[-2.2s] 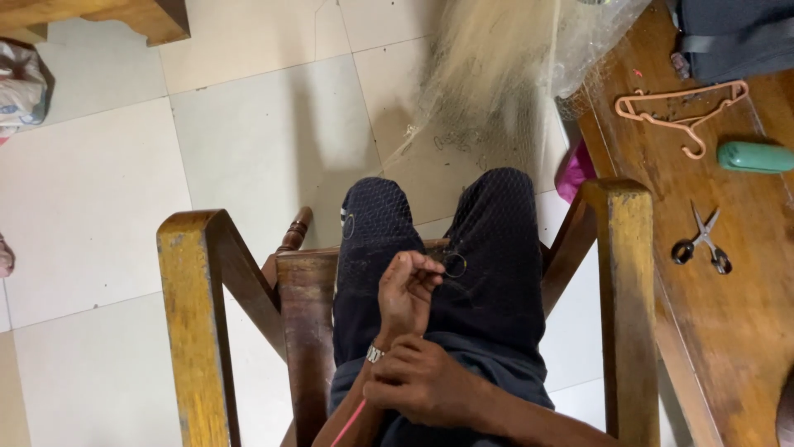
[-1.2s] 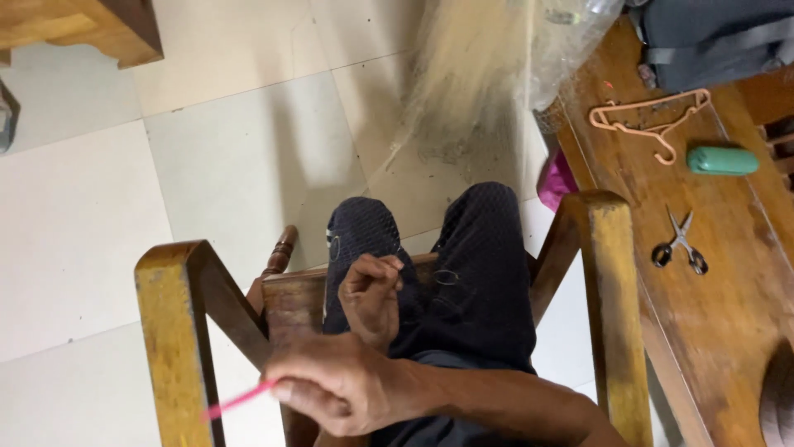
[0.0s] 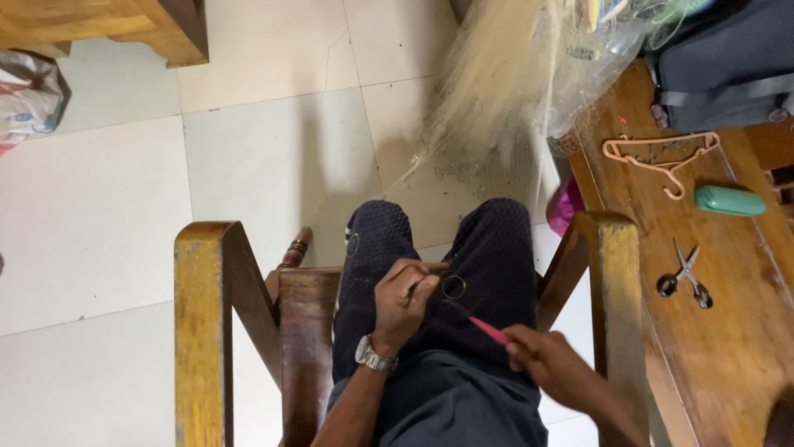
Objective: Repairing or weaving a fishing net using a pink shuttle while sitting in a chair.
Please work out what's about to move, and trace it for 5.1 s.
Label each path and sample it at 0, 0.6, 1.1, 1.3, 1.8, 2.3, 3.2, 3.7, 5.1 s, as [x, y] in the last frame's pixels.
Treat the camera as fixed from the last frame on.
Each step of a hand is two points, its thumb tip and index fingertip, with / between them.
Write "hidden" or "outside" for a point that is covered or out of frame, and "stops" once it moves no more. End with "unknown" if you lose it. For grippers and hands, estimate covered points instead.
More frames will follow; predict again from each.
pink netting shuttle: [496, 334] [515, 315] [707, 305] [694, 314] [454, 241] [445, 245] [415, 256] [403, 267] [221, 373]
pale nylon fishing net: [478, 124] [498, 128] [479, 125] [473, 122] [452, 117] [441, 119] [428, 110] [430, 112] [474, 131]
left hand: [432, 274]/[431, 288] [434, 273]/[428, 292] [435, 282]/[438, 286] [447, 292]/[442, 296] [452, 294]/[443, 298] [455, 294]/[443, 302] [448, 292]/[438, 297] [452, 295]/[445, 303] [401, 269]/[397, 265]
right hand: [509, 348]/[504, 354] [520, 321]/[521, 321] [717, 304]/[686, 296] [685, 316]/[674, 301] [464, 249]/[451, 234] [465, 239]/[469, 248] [430, 247]/[429, 247] [425, 266]/[403, 258] [257, 363]/[237, 362]

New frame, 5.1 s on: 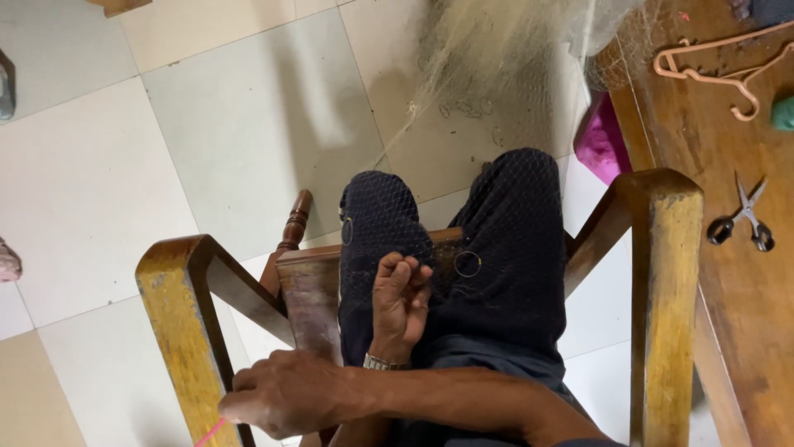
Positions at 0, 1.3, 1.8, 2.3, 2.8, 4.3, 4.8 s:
pink netting shuttle: [216, 428] [162, 410] [246, 273] [445, 270] [452, 269] [328, 186] [419, 238]
left hand: [406, 266]/[400, 261] [419, 268]/[423, 267] [393, 267]/[401, 274] [412, 262]/[412, 263] [417, 263]/[414, 265] [409, 251]/[414, 259] [416, 254]/[416, 261]
right hand: [255, 406]/[231, 411] [201, 389]/[190, 393] [297, 285]/[276, 272] [468, 279]/[456, 269] [470, 279]/[459, 269] [335, 191]/[347, 200] [433, 229]/[439, 232]

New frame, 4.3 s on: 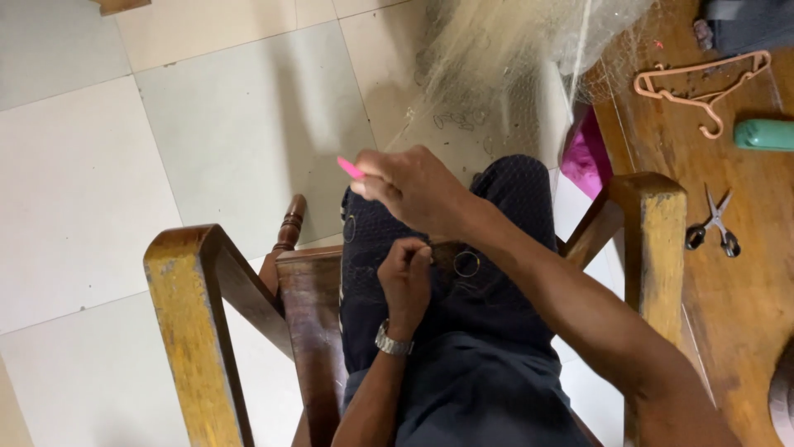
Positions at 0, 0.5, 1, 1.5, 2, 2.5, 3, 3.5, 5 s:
pink netting shuttle: [355, 173] [436, 228] [443, 281] [385, 323] [306, 381] outside outside [462, 201] [367, 347]
pale nylon fishing net: [484, 84] [496, 91] [501, 89] [499, 91] [489, 91] [489, 92] [493, 90] [491, 86] [499, 83]
left hand: [421, 244]/[425, 252] [429, 246]/[429, 253] [434, 247]/[433, 253] [425, 260]/[426, 264] [419, 275]/[422, 276] [424, 283]/[423, 282] [426, 272]/[428, 272] [422, 255]/[425, 263] [412, 251]/[425, 256]
right hand: [363, 177]/[371, 188] [449, 220]/[454, 223] [452, 269]/[451, 274] outside outside outside outside/[215, 441] [495, 199]/[477, 196] [343, 360]/[336, 380]

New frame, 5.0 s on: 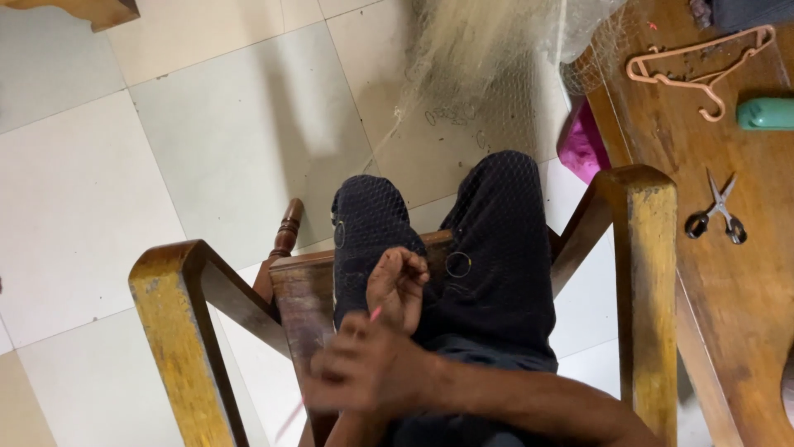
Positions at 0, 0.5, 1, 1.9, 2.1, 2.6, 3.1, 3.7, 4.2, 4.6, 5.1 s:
pink netting shuttle: [341, 355] hidden hidden [425, 244] [425, 225] [424, 230] [418, 247] [422, 278] [433, 237] [434, 233] [438, 238]
pale nylon fishing net: [471, 78] [460, 85] [453, 86] [477, 78] [475, 78] [467, 75] [468, 77] [465, 77] [459, 77] stops
left hand: [395, 253]/[408, 258] [384, 262]/[398, 263] [412, 280]/[408, 270] [403, 281]/[397, 282] [408, 291]/[398, 291] [397, 273]/[397, 273] [359, 238]/[360, 232] [393, 251]/[373, 240] [405, 251]/[386, 243] [398, 241]/[379, 235] [399, 260]/[384, 265]
right hand: [317, 369]/[310, 389] outside outside [426, 257]/[422, 249] [409, 236]/[410, 228] [408, 243]/[409, 249] [399, 259]/[399, 256] [406, 286]/[413, 290] [408, 244]/[407, 245] [406, 242]/[406, 248] [406, 251]/[405, 256]

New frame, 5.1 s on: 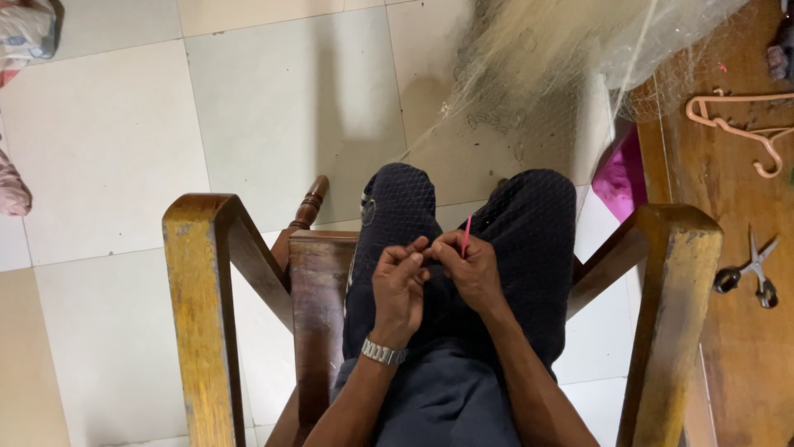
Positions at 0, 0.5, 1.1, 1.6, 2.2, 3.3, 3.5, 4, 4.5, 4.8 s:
pink netting shuttle: [466, 240] [471, 247] [461, 240] [450, 247] [441, 254] [441, 254] [441, 253] [434, 253] [367, 322] [268, 437]
pale nylon fishing net: [516, 82] [510, 86] [514, 89] [510, 90] [511, 90] [510, 90] [510, 90] [512, 89] [512, 101] [509, 105]
left hand: [422, 254]/[406, 255] [430, 258]/[421, 255] [418, 246]/[421, 250] [413, 244]/[414, 246] [416, 247]/[419, 251] [414, 250]/[415, 252] [414, 249]/[414, 254] [418, 252]/[420, 255] [416, 262]/[418, 265] [406, 271]/[409, 269]
right hand: [431, 246]/[430, 250] [439, 252]/[436, 253] [429, 248]/[427, 249] [453, 255]/[440, 247] [448, 256]/[442, 245] [447, 257]/[444, 248] [447, 257]/[444, 250] [442, 257]/[441, 241] [360, 337]/[345, 324] [303, 408]/[279, 420]

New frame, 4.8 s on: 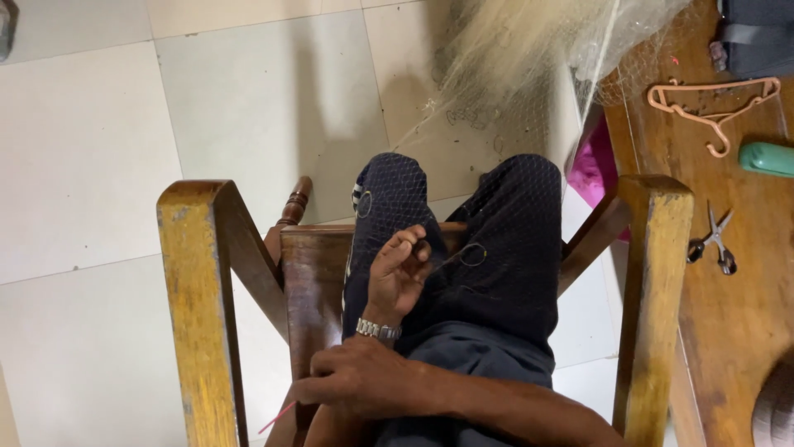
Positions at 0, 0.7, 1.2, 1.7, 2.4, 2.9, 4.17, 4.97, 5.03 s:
pink netting shuttle: [285, 411] [246, 365] [224, 346] [211, 362] [455, 230] [444, 237] hidden [284, 416] [281, 409]
pale nylon fishing net: [502, 78] [489, 83] [474, 81] [484, 80] [489, 81] [502, 76] [500, 74] [479, 72] [476, 72]
left hand: [409, 245]/[412, 243] [401, 250]/[398, 239] [400, 247]/[390, 237] [406, 235]/[394, 234] [422, 241]/[409, 237] [423, 240]/[412, 234] [415, 250]/[402, 249] [403, 251]/[389, 232] [403, 251]/[389, 229]
right hand: [318, 381]/[296, 392] [259, 368]/[250, 369] [234, 348]/[229, 355] [231, 364]/[218, 366] [475, 236]/[467, 227] [462, 239]/[450, 232] [339, 446]/[333, 445] [298, 411]/[295, 415] [296, 402]/[292, 408]

